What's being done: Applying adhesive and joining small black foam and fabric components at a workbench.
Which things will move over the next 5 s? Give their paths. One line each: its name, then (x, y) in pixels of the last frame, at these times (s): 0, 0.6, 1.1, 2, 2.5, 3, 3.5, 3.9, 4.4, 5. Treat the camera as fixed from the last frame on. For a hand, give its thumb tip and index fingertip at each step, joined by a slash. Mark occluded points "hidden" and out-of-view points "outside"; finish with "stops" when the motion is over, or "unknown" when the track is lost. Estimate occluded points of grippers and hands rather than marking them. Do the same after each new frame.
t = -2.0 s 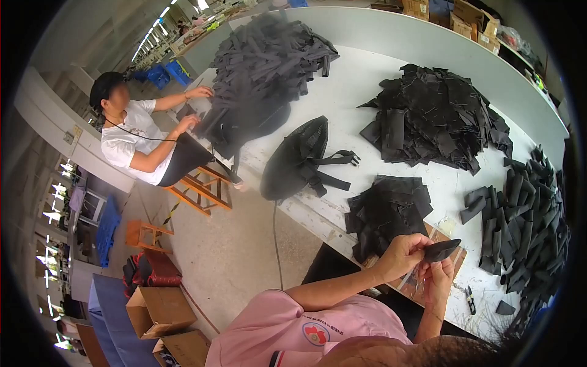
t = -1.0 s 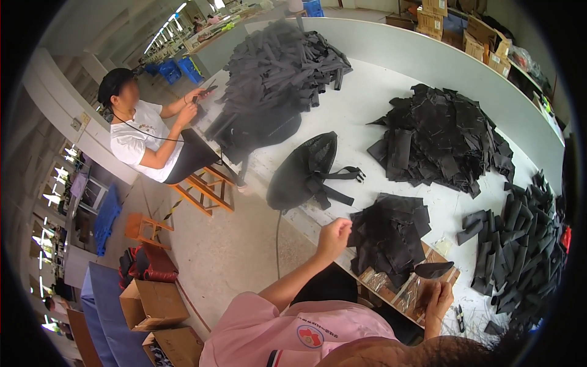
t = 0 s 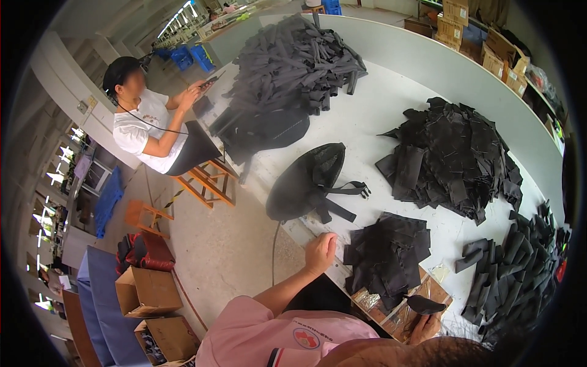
right hand: (428, 312)/(432, 306) (427, 315)/(429, 313) (426, 318)/(425, 325) (427, 320)/(430, 325) (426, 320)/(432, 320) (422, 322)/(427, 322) (431, 303)/(433, 304) (433, 300)/(434, 302) (429, 318)/(428, 321) (425, 315)/(429, 311)

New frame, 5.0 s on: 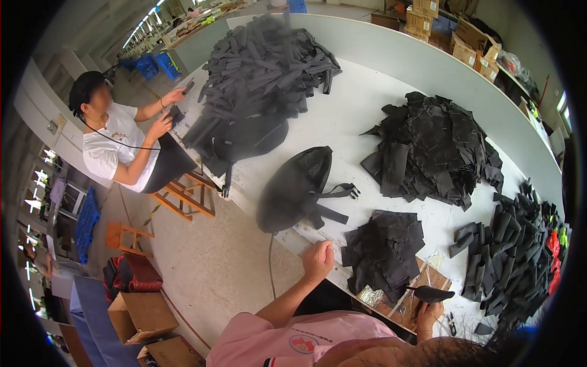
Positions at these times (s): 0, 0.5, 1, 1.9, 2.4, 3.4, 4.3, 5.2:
black fabric sleeve: (433, 295) (433, 295) (433, 295) (433, 288) (429, 295) (429, 291) (427, 292) (400, 201)
left hand: (330, 246)/(331, 245) (329, 247)/(330, 244) (354, 244)/(356, 237) (430, 284)/(434, 275) (436, 299)/(438, 293) (435, 293)/(436, 283) (431, 295)/(432, 288) (385, 203)/(383, 194)
right hand: (426, 301)/(430, 296) (427, 300)/(429, 301) (423, 296)/(426, 298) (420, 296)/(431, 295) (412, 295)/(423, 296) (415, 294)/(427, 292) (409, 298)/(421, 299) (404, 306)/(391, 310)

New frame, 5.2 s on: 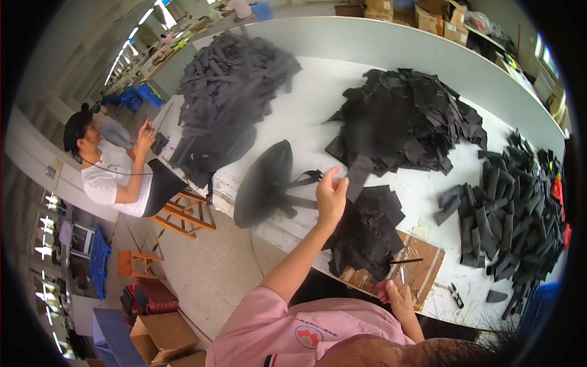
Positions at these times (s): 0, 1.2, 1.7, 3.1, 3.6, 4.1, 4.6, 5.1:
left hand: (345, 180)/(341, 172) (287, 324)/(270, 320) (250, 242)/(248, 239) (221, 352)/(228, 336) (338, 248)/(338, 247) (359, 292)/(359, 292) (366, 310)/(366, 308) (365, 274)/(367, 257)
right hand: (391, 280)/(380, 287) (377, 267)/(376, 270) (384, 269)/(384, 271) (372, 268)/(375, 266) (374, 271)/(376, 268) (372, 269)/(374, 266) (371, 274)/(374, 272) (368, 294)/(371, 287)

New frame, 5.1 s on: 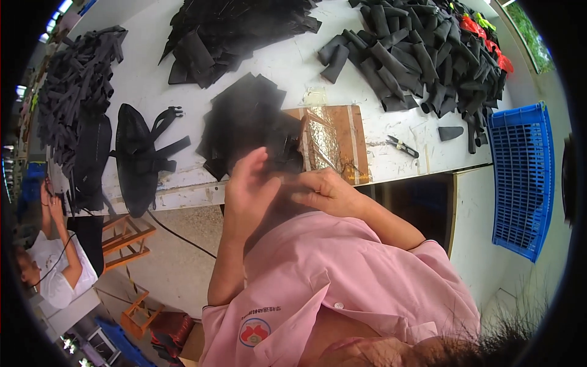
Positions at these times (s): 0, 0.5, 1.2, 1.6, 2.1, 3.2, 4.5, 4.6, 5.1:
black fabric sleeve: (285, 182) (305, 170) (298, 172) (293, 177) (295, 174) (304, 163) (291, 126) (302, 128) (280, 129)
left hand: (273, 179)/(265, 158) (288, 175)/(283, 166) (289, 179)/(290, 177) (292, 188)/(289, 186) (293, 187)/(284, 167) (303, 174)/(298, 170) (273, 131)/(277, 113) (285, 133)/(284, 111) (258, 132)/(271, 103)
right hand: (294, 198)/(295, 188) (304, 181)/(309, 179) (306, 194)/(309, 177) (304, 193)/(303, 183) (304, 183)/(304, 183) (310, 171)/(320, 164) (304, 106)/(306, 125) (302, 105)/(305, 121) (291, 108)/(298, 125)

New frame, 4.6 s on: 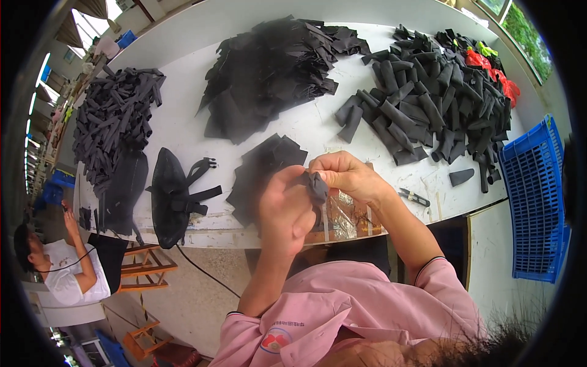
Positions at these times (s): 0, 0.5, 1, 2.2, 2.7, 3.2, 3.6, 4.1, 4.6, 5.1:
black fabric sleeve: (316, 187) (297, 188) (320, 193) (315, 192) (315, 192) (305, 188) (317, 188) stops
left hand: (301, 191)/(301, 172) (279, 190)/(290, 165) (303, 197)/(302, 182) (333, 195)/(328, 189) (295, 188)/(301, 175) (304, 190)/(306, 169) (319, 179)/(316, 174) (317, 181)/(312, 172) (258, 189)/(256, 192) (223, 208)/(223, 210)
right hand: (316, 167)/(319, 181) (306, 170)/(312, 184) (310, 179)/(313, 190) (313, 203)/(319, 199) (313, 202)/(326, 194) (311, 204)/(324, 196) (319, 199)/(328, 194) (328, 192)/(331, 196) (358, 186)/(364, 192) (361, 184)/(367, 189)

